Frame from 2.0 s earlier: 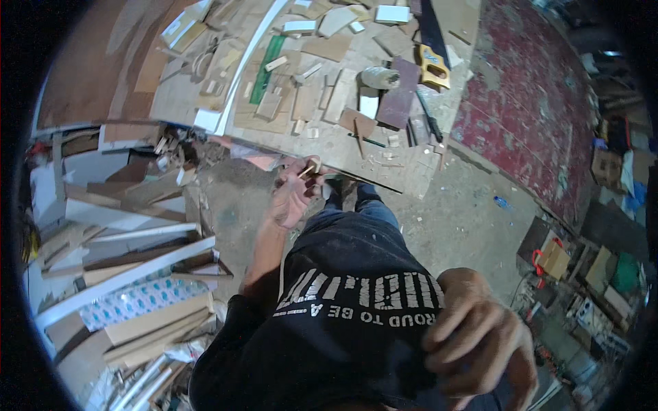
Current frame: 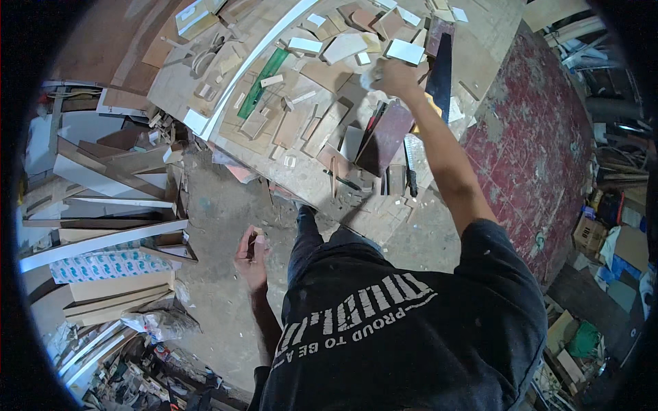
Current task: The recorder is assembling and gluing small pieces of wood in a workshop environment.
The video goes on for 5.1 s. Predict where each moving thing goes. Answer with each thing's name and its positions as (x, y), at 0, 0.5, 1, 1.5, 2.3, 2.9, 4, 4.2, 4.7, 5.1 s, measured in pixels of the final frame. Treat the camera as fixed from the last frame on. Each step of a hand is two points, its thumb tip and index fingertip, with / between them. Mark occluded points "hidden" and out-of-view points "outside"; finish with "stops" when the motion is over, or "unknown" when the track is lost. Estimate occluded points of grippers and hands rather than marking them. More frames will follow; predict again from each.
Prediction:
small glued wooden assembly: (257, 240) (269, 207) (302, 185) (342, 198) (355, 199) (360, 217) (346, 205) (348, 207) (353, 213) (347, 212)
whitish plastic glue container: (372, 79) (376, 94) stops
red and black utility knife: (374, 117) (373, 124) (371, 130) (386, 199) (401, 206) (369, 217) (367, 217) stops
left hand: (260, 238)/(254, 227) (278, 223)/(264, 201) (310, 206)/(286, 167) (347, 219)/(343, 172) (362, 227)/(360, 173) (360, 246)/(367, 192) (350, 232)/(349, 175) (351, 232)/(352, 184) (354, 241)/(356, 187) (353, 240)/(354, 185)
right hand: (376, 85)/(381, 67) (373, 121)/(378, 112) (365, 115)/(371, 106) (362, 203)/(365, 177) (411, 207)/(374, 203) (373, 225)/(370, 222) (380, 219)/(366, 220) (373, 222)/(366, 222) (367, 230)/(374, 231) (366, 224)/(377, 222)

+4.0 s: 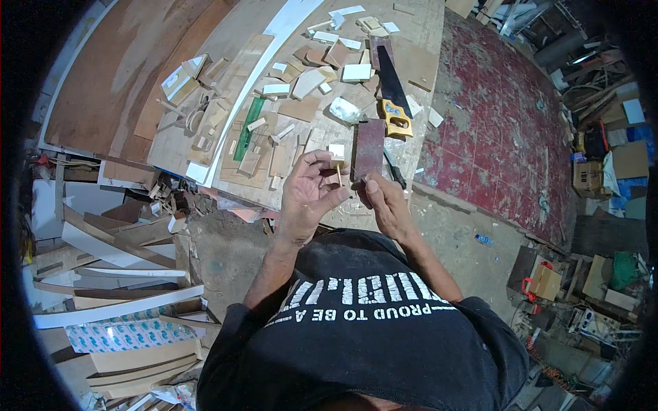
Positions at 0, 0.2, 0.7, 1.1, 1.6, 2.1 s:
red and black utility knife: (361, 187) (358, 188) (358, 185) (356, 184) (385, 168) (355, 180)
right hand: (371, 180)/(362, 193) (366, 184)/(362, 193) (363, 192)/(371, 197) (361, 189)/(371, 190) (382, 171)/(373, 194) (358, 185)/(365, 191)

